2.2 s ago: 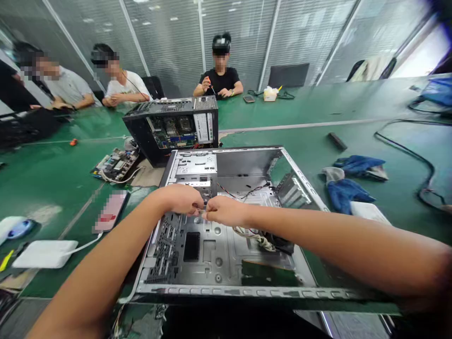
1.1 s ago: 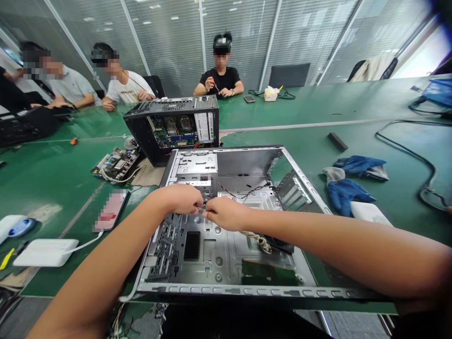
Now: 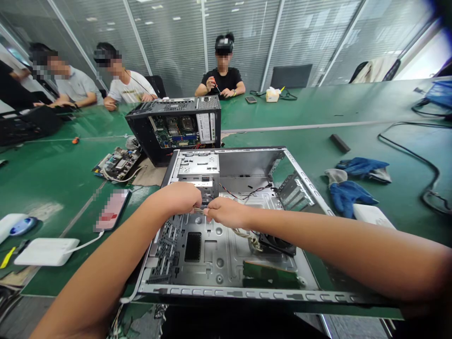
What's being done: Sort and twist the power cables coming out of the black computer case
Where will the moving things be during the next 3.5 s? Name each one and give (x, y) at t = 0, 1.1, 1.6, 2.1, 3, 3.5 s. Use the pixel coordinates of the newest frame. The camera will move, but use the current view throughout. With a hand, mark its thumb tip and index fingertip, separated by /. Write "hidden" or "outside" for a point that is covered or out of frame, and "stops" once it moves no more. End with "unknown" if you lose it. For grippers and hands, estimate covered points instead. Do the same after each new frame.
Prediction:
beige cable bundle: (242, 233) (202, 204) (202, 202) (237, 237) (204, 211) (209, 215)
left hand: (190, 210)/(191, 213) (188, 209)/(188, 213) (186, 208)/(186, 212) (189, 208)/(189, 211) (193, 212)/(196, 211) (198, 209)/(200, 209)
right hand: (205, 212)/(210, 224) (213, 215)/(208, 217) (211, 217)/(207, 215) (203, 211)/(207, 218) (204, 221)/(205, 216) (215, 234)/(205, 217)

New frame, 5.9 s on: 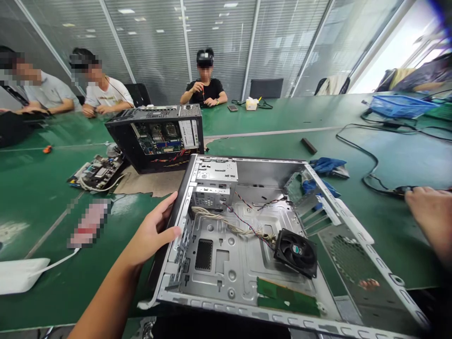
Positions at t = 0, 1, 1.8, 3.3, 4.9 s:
silver open computer case: (254, 240) (271, 191) (266, 173) (264, 135) (266, 137)
left hand: (181, 225)/(176, 195) (211, 231)/(217, 197) (223, 191)/(225, 179) (244, 142)/(244, 142) (125, 147)/(123, 149)

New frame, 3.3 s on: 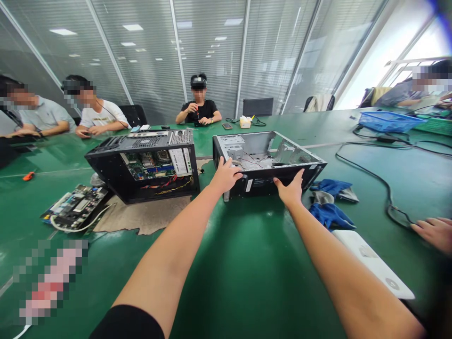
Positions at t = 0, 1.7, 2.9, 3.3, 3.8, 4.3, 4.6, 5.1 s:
black computer case: (148, 166) (150, 168) (154, 198) (157, 217) (169, 249) (209, 271) (210, 267) (210, 242)
left hand: (242, 174)/(241, 172) (107, 181)/(104, 183) (77, 227)/(80, 229) (67, 258)/(71, 260) (50, 313)/(59, 310) outside outside (120, 317)/(120, 302)
right hand: (274, 179)/(304, 170) (190, 179)/(191, 169) (203, 212)/(206, 200) (218, 240)/(218, 228) (246, 291)/(248, 281) outside/(293, 320) outside/(291, 337) (278, 306)/(279, 294)

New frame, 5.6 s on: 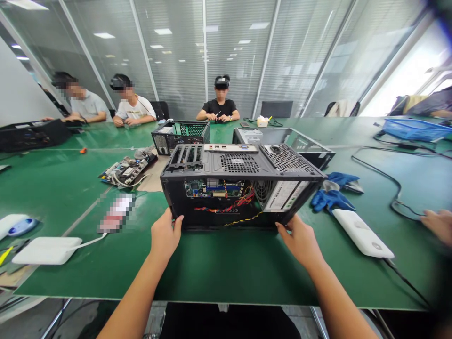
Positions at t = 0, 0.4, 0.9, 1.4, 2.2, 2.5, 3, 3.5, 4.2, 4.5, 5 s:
red and black power cable bundle: (225, 208) (225, 208) (225, 208) (225, 211) (224, 211) (223, 212) (223, 210) (221, 217) stops
left hand: (180, 216)/(177, 213) (179, 218)/(177, 217) (178, 221)/(174, 216) (215, 216)/(219, 213) (217, 211)/(221, 209) (221, 212)/(224, 211) (218, 211)/(219, 208) (224, 219)/(225, 214) (222, 219)/(223, 218) stops
right hand: (279, 224)/(280, 218) (277, 224)/(282, 219) (279, 227)/(283, 220) (251, 234)/(246, 230) (231, 214)/(229, 209) (227, 215)/(225, 208) (234, 211)/(232, 209) (229, 218)/(226, 215) (232, 218)/(226, 214) (230, 220)/(225, 215) (228, 220)/(227, 220)

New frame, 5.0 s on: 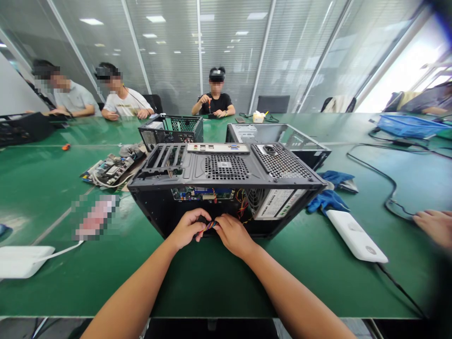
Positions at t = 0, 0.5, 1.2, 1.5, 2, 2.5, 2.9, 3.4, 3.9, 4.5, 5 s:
left hand: (205, 226)/(208, 221) (199, 211)/(204, 219) (199, 215)/(205, 218) (205, 220)/(206, 219) (206, 223)/(207, 215) (206, 223)/(208, 212) (207, 221)/(210, 213) (209, 223)/(212, 215) (209, 223)/(213, 217) (206, 225)/(211, 226) (201, 231)/(206, 232)

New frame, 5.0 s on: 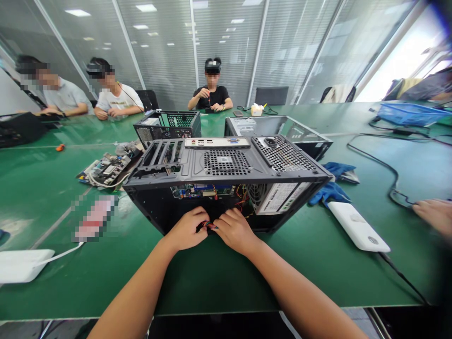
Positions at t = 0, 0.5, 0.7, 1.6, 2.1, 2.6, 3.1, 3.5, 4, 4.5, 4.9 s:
left hand: (203, 228)/(208, 229) (206, 226)/(205, 229) (211, 226)/(206, 228) (206, 220)/(205, 224) (206, 218)/(204, 223) (206, 218)/(204, 223) (205, 222)/(204, 225) (203, 221)/(203, 228) (206, 224)/(205, 228) stops

